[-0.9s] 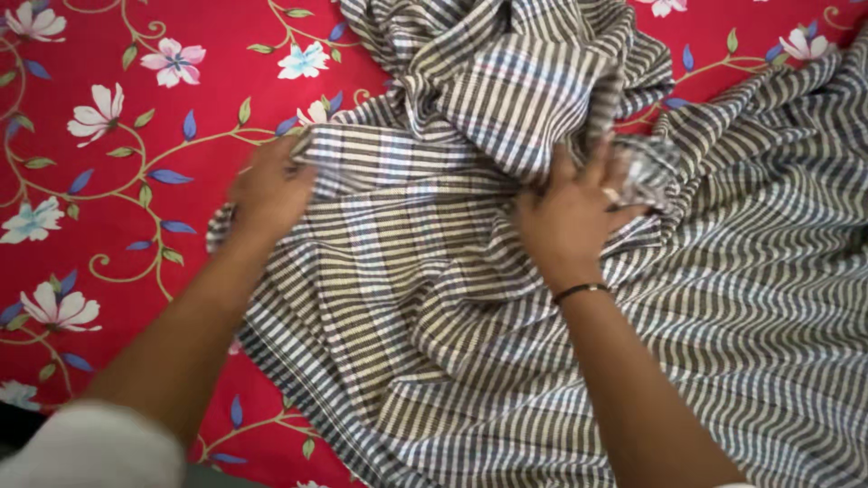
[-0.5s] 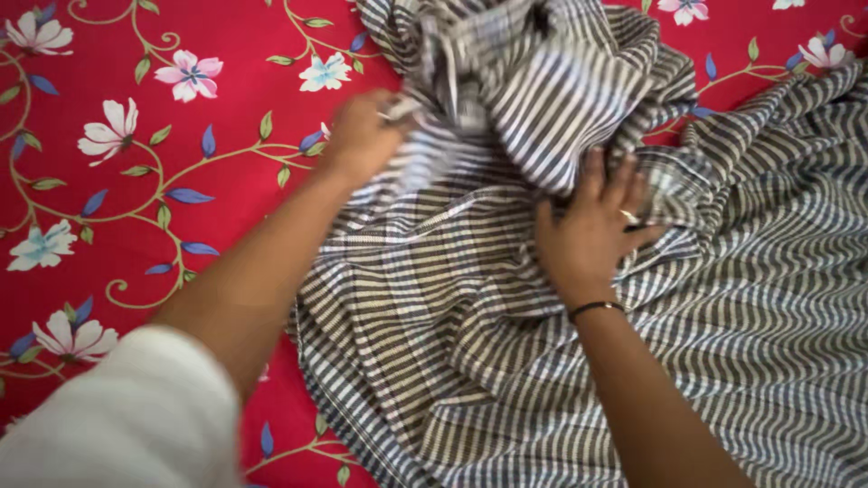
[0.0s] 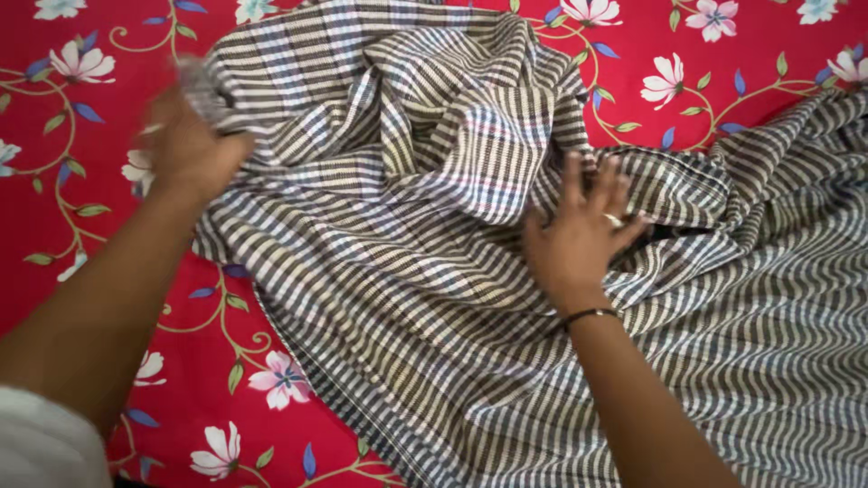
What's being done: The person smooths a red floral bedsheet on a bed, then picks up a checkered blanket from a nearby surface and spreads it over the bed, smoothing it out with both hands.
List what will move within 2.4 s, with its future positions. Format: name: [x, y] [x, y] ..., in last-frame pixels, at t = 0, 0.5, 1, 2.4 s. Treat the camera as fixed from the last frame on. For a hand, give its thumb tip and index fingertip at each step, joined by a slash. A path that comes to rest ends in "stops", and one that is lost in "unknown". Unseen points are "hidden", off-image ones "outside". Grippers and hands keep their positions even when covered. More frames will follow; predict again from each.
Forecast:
checkered blanket: [522, 271] [493, 256] [459, 234] [390, 129]
left hand: [254, 137]/[182, 81] [338, 76]/[334, 63] [248, 71]/[205, 10] outside
right hand: [536, 214]/[579, 157] [515, 201]/[531, 163] [508, 143]/[531, 123] outside

